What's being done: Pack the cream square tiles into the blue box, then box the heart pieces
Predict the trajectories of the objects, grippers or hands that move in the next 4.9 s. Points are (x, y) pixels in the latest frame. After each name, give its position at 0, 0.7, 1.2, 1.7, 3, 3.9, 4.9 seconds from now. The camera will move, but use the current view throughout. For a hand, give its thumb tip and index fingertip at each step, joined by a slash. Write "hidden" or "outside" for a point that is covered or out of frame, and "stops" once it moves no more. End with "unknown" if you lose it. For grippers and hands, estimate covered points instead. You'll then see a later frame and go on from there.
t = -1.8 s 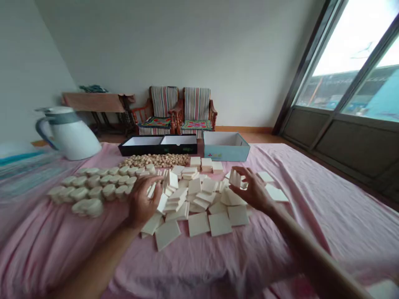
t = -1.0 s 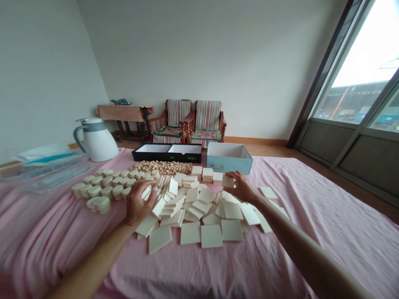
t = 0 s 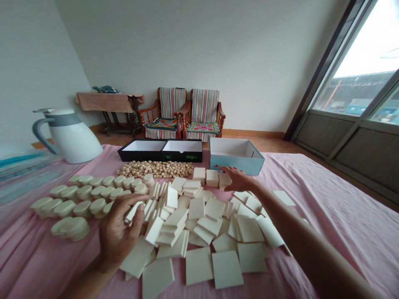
cream square tile: hidden (242, 195) (239, 193) (238, 190) (225, 176) stops
cream square tile: hidden hidden hidden hidden (252, 189) (242, 174) (238, 183)
cream square tile: hidden hidden hidden hidden (255, 204) (255, 204) (250, 187)
left hand: (143, 208)/(146, 200) (144, 209)/(149, 202) (145, 208)/(149, 201) (145, 208)/(150, 202) (147, 210)/(152, 205) (148, 210)/(154, 205) (150, 211)/(156, 205)
right hand: (226, 192)/(219, 169) (231, 185)/(226, 169) (239, 197)/(237, 191) (243, 197)/(235, 184) (249, 193)/(255, 191) (241, 180)/(239, 168) (249, 180)/(249, 182)

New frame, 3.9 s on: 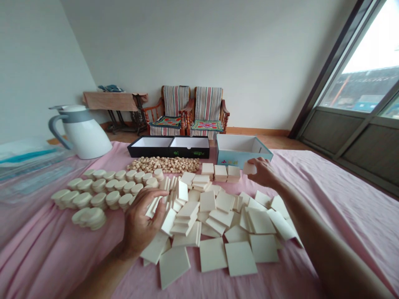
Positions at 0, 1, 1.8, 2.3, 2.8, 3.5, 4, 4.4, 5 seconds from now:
cream square tile: (250, 169) (246, 178) hidden hidden hidden hidden hidden hidden hidden
cream square tile: (262, 199) (258, 182) (248, 177) (247, 179) hidden hidden hidden hidden hidden
cream square tile: hidden hidden hidden (244, 198) (237, 179) (247, 175) stops
left hand: (163, 200)/(168, 196) (164, 201)/(169, 196) (166, 201)/(171, 197) (165, 201)/(170, 198) (165, 200)/(170, 197) (166, 201)/(170, 198) (167, 200)/(171, 198) (167, 201)/(171, 198) (170, 208)/(175, 203)
right hand: (248, 175)/(247, 163) (257, 175)/(257, 177) (245, 186)/(243, 173) (244, 181)/(240, 178) (238, 188)/(235, 176) (256, 189)/(248, 192) (249, 192)/(243, 193) (248, 200)/(242, 196) (250, 186)/(246, 183)

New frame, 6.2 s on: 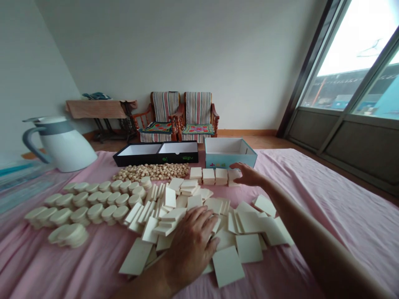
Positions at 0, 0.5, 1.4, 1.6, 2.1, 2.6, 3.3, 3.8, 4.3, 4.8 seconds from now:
cream square tile: hidden hidden (274, 188) (254, 179) (234, 177) (234, 177) (234, 177) hidden hidden hidden
cream square tile: hidden hidden (266, 204) (266, 204) (266, 204) (258, 197) (253, 182) (234, 176) (234, 176) hidden
cream square tile: hidden hidden hidden hidden hidden hidden (253, 194) (253, 194) (248, 182) (233, 174)
right hand: (236, 181)/(229, 168) (233, 188)/(225, 173) (278, 197)/(267, 184) (255, 186)/(248, 174) (252, 189)/(245, 184) (255, 203)/(255, 196) (251, 190)/(244, 178) (244, 179)/(245, 176) (248, 189)/(246, 179) (237, 197)/(235, 197)

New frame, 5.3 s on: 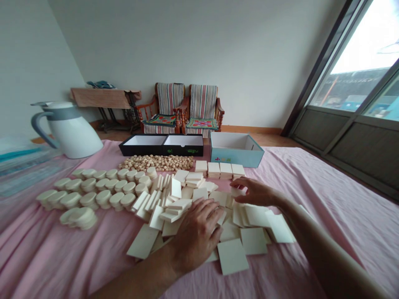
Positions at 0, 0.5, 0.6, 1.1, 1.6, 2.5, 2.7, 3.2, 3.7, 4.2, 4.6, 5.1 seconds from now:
cream square tile: (238, 191) (256, 171) (254, 172) (249, 176) stops
cream square tile: hidden hidden hidden hidden hidden (297, 212) (297, 212) (292, 208) (257, 196) hidden hidden hidden
cream square tile: hidden hidden hidden hidden hidden (280, 229) (280, 229) (280, 229) (280, 229) (281, 228) (280, 220) (248, 202)
left hand: (221, 227)/(227, 213) (222, 227)/(227, 220) (222, 227)/(227, 221) (221, 227)/(226, 220) (221, 227)/(226, 220) (221, 226)/(226, 221) (224, 228)/(230, 217) (272, 273)/(279, 247) (245, 215)/(249, 197) (276, 233)/(273, 200) (266, 228)/(260, 208) (236, 203)/(245, 193)
right hand: (237, 199)/(229, 188) (255, 178)/(250, 167) (254, 179)/(248, 167) (252, 178)/(245, 170) (253, 180)/(246, 175) (277, 193)/(278, 189) (285, 205)/(283, 193) (294, 219)/(280, 201) (263, 205)/(253, 182) (284, 247)/(270, 208) (276, 232)/(271, 214) (245, 213)/(238, 191)

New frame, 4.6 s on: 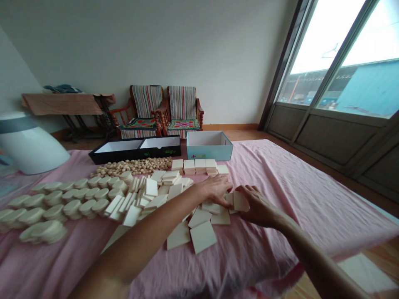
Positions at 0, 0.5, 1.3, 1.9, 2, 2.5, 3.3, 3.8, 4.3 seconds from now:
cream square tile: (241, 201) (214, 190) (222, 169) (219, 168) (220, 168) (220, 168) hidden hidden hidden
cream square tile: hidden hidden (204, 185) (204, 185) (204, 185) (206, 185) (221, 167) stops
cream square tile: hidden hidden hidden hidden hidden hidden (199, 186) (200, 186) (225, 161)
left hand: (231, 210)/(228, 195) (205, 193)/(213, 183) (187, 202)/(189, 196) (185, 203)/(187, 200) stops
right hand: (240, 212)/(236, 197) (214, 200)/(207, 183) (225, 176)/(219, 164) (225, 170)/(219, 164) (224, 171)/(217, 165) (213, 196)/(203, 182) (223, 160)/(226, 162) (210, 194)/(196, 182) (221, 161)/(228, 163)

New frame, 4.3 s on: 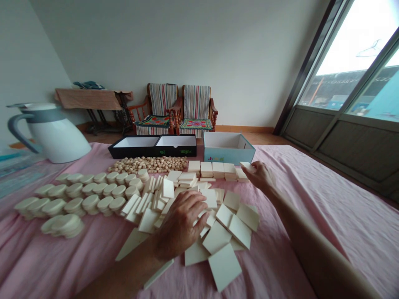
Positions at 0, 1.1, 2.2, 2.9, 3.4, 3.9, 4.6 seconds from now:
cream square tile: (248, 167) (243, 173) (245, 172) (242, 173) (243, 173) (243, 172) hidden
cream square tile: (232, 200) (232, 200) (232, 200) (232, 200) (232, 200) (232, 200) (245, 170)
right hand: (242, 166)/(250, 168) (250, 170)/(247, 170) (247, 178)/(239, 162) (243, 181)/(235, 164) (244, 183)/(237, 165) (238, 207)/(231, 191) (245, 179)/(238, 165)

